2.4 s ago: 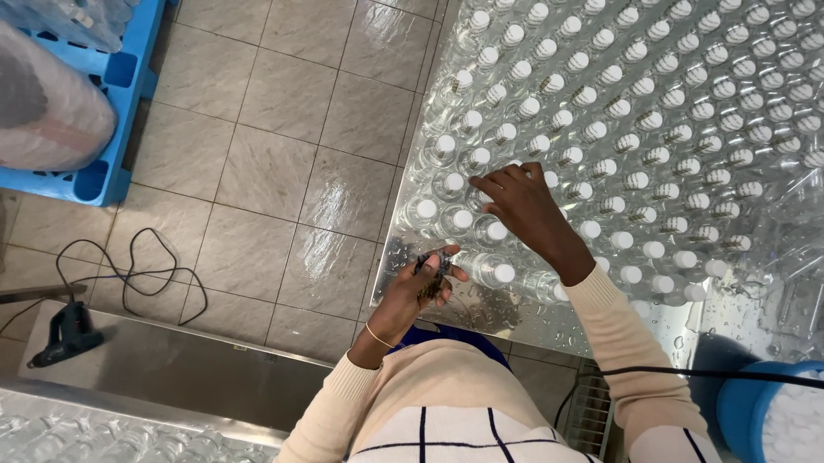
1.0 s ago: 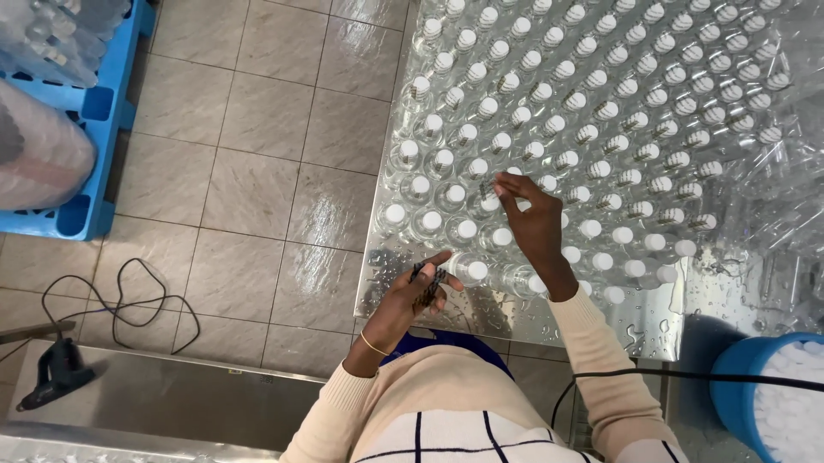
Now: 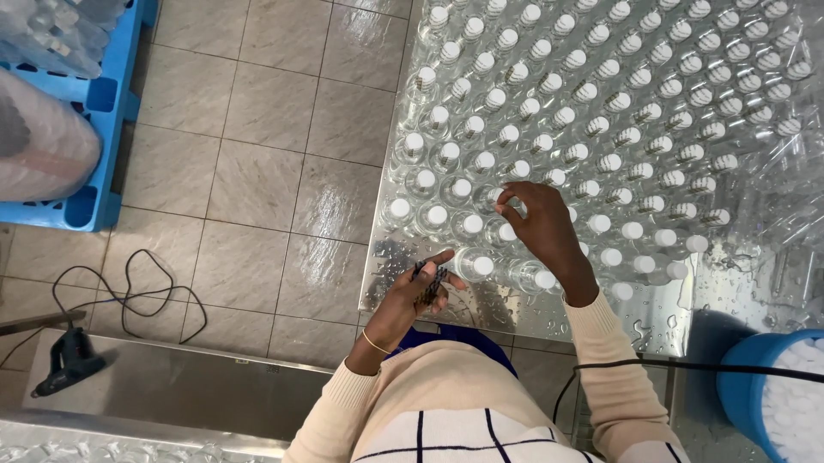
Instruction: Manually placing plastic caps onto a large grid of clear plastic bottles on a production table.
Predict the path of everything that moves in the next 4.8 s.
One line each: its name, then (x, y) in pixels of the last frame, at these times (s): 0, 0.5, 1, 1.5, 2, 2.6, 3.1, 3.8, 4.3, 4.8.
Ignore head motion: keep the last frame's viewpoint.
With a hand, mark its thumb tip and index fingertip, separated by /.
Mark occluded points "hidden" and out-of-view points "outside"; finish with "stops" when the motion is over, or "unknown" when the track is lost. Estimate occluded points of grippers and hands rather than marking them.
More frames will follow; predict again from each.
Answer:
bunch of clear black-printed seal sleeves: (430, 282) (435, 281) (436, 282) (462, 286) (460, 280) (453, 283) (443, 285) (433, 284) (485, 295) (510, 298)
clear printed seal sleeve: hidden hidden hidden (471, 270) (533, 199) (530, 205) stops
clear printed seal sleeve: hidden hidden hidden hidden hidden hidden hidden hidden (498, 283) (565, 244)
left hand: (428, 265)/(450, 252) (434, 264)/(456, 251) (436, 266)/(456, 252) (472, 274)/(495, 273) (461, 266)/(479, 253) (454, 267)/(474, 255) (445, 270)/(466, 258) (435, 269)/(458, 259) (496, 292)/(514, 283) (519, 286)/(531, 270)
right hand: (499, 208)/(500, 202) (497, 208)/(499, 187) (505, 217)/(492, 190) (479, 283)/(475, 259) (537, 201)/(535, 189) (529, 214)/(542, 191) (527, 217)/(530, 189) (526, 221)/(529, 191) (502, 303)/(501, 277) (573, 256)/(573, 242)

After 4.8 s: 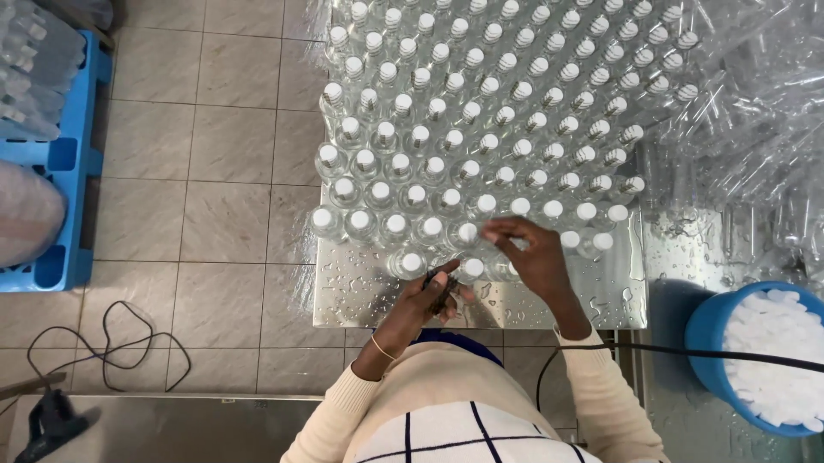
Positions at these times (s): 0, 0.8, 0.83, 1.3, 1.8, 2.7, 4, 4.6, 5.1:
bunch of clear black-printed seal sleeves: (438, 291) (431, 297) (431, 297) (433, 298) (457, 293) (450, 297) (475, 293) (468, 304) (469, 302)
clear printed seal sleeve: (478, 230) (489, 204) stops
clear printed seal sleeve: hidden hidden hidden hidden hidden hidden (484, 277) (556, 206) (553, 211)
left hand: (441, 276)/(457, 261) (429, 280)/(445, 265) (428, 280)/(444, 265) (431, 280)/(448, 266) (455, 279)/(468, 264) (450, 281)/(464, 267) (484, 286)/(496, 275) (473, 289)/(484, 276) (476, 287)/(486, 276)
right hand: (488, 241)/(486, 227) (489, 214)/(494, 192) (489, 214)/(494, 188) (486, 216)/(484, 195) (484, 276)/(482, 248) (528, 201)/(524, 192) (497, 288)/(496, 273) (568, 206)/(564, 195) (562, 212)/(561, 209)

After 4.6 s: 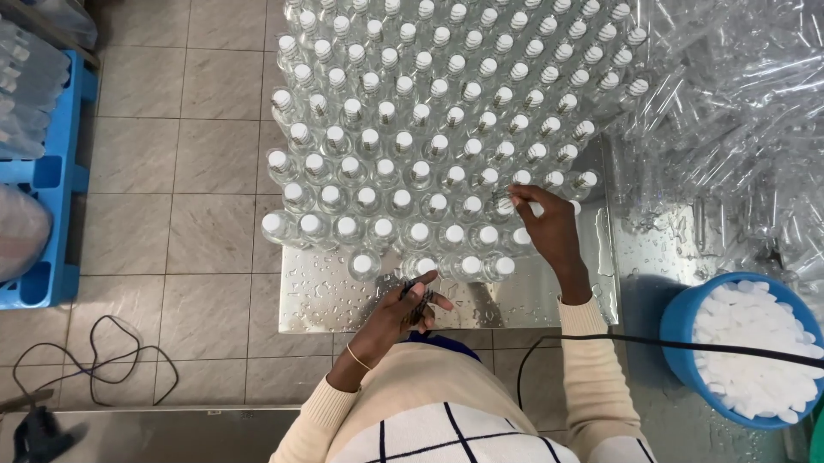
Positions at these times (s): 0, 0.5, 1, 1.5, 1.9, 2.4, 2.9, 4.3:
bunch of clear black-printed seal sleeves: (416, 301) (416, 299) (412, 297) (428, 289) (449, 290) (447, 297) (442, 297) (430, 296)
clear printed seal sleeve: hidden hidden hidden hidden (456, 275) (542, 202) stops
left hand: (418, 285)/(434, 273) (420, 283)/(436, 272) (413, 279)/(431, 269) (428, 271)/(447, 263) (456, 282)/(468, 274) (452, 282)/(465, 272) (445, 281)/(460, 270) (433, 279)/(449, 269)
right hand: (514, 200)/(509, 189) (509, 206)/(508, 203) (503, 212)/(510, 193) (504, 223)/(509, 203) (462, 291)/(459, 270) (545, 208)/(543, 196) (547, 203)/(547, 196) (531, 216)/(546, 197)

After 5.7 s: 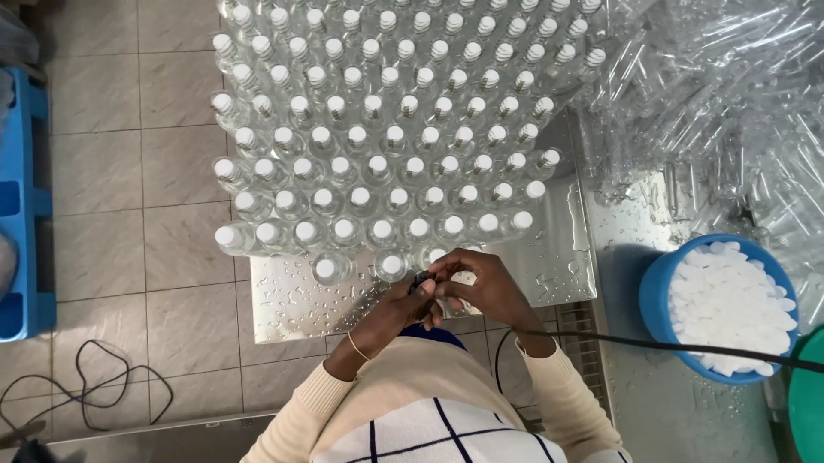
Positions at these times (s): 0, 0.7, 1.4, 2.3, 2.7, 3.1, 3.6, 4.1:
bunch of clear black-printed seal sleeves: (424, 288) (440, 293) (458, 297) (445, 300) (450, 306) (448, 310) (451, 295) (459, 293)
clear printed seal sleeve: (430, 274) (543, 186) (540, 191) stops
clear printed seal sleeve: hidden hidden hidden hidden (459, 292) (518, 244) (531, 211) (534, 217)
left hand: (432, 280)/(450, 276) (440, 278)/(454, 265) (458, 281)/(474, 272) (445, 288)/(460, 275) (456, 301)/(472, 291) (447, 297)/(464, 283) (451, 278)/(462, 264) (458, 275)/(468, 263)
right hand: (434, 290)/(431, 267) (549, 184)/(547, 171) (537, 197)/(549, 176) (539, 208)/(556, 184) (460, 309)/(460, 284) (520, 248)/(527, 235) (538, 211)/(539, 198) (543, 215)/(541, 199)

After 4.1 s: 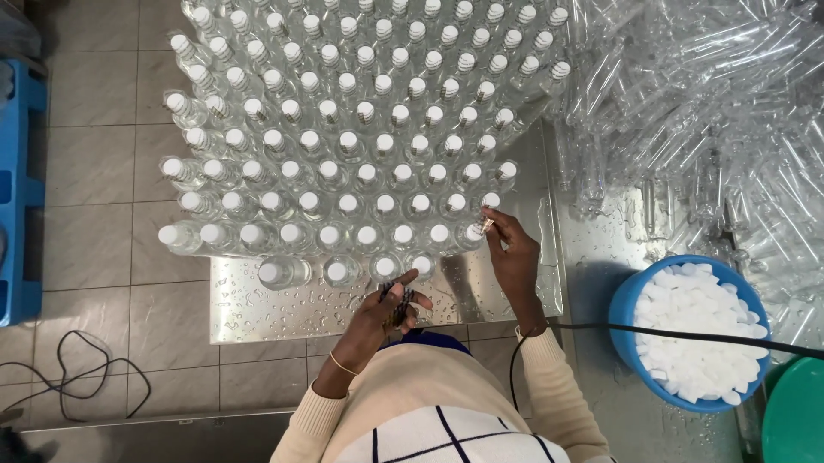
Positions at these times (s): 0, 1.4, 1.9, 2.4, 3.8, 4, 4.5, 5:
bunch of clear black-printed seal sleeves: (399, 302) (388, 299) (391, 298) (394, 301) (384, 310) stops
left hand: (397, 285)/(413, 272) (385, 282)/(404, 269) (389, 282)/(409, 269) (392, 283)/(412, 272) (381, 294)/(402, 276) (379, 294)/(400, 277) (379, 290)/(400, 274) (385, 295)/(409, 281)
right hand: (490, 227)/(488, 210) (479, 238)/(484, 224) (472, 244)/(485, 214) (470, 247)/(479, 221) (445, 227)/(436, 215) (438, 238)/(442, 224) (434, 245)/(435, 219) (396, 294)/(390, 272)

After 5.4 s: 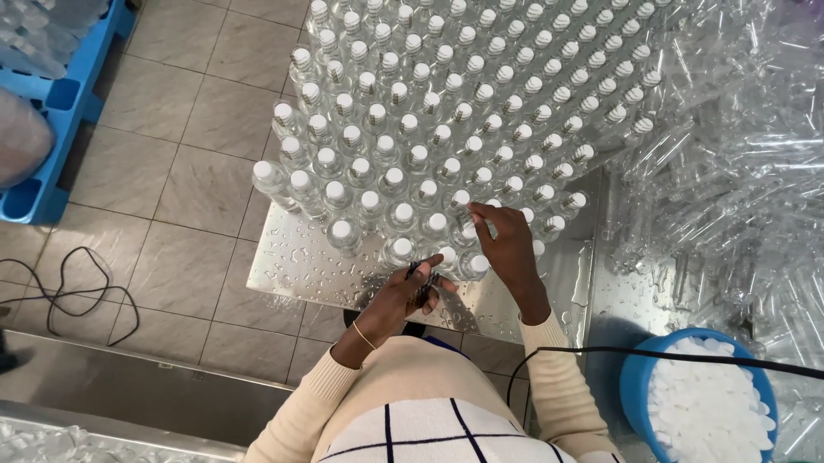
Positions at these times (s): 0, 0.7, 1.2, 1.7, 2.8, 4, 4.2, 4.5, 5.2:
bunch of clear black-printed seal sleeves: (421, 283) (420, 282) (423, 280) (423, 283) (426, 283) (394, 270) stops
clear printed seal sleeve: hidden hidden hidden hidden (429, 269) (432, 211) (432, 210) (435, 217) (434, 224)
left hand: (423, 266)/(439, 258) (423, 265)/(441, 257) (423, 265)/(441, 258) (425, 266)/(444, 259) (432, 270)/(454, 265) (390, 252)/(411, 245) stops
right hand: (473, 218)/(468, 208) (469, 232)/(474, 222) (472, 230)/(470, 222) (473, 239)/(467, 217) (439, 280)/(434, 258) (440, 210)/(431, 199) (442, 209)/(433, 196) (443, 213)/(434, 202) (437, 226)/(436, 219)

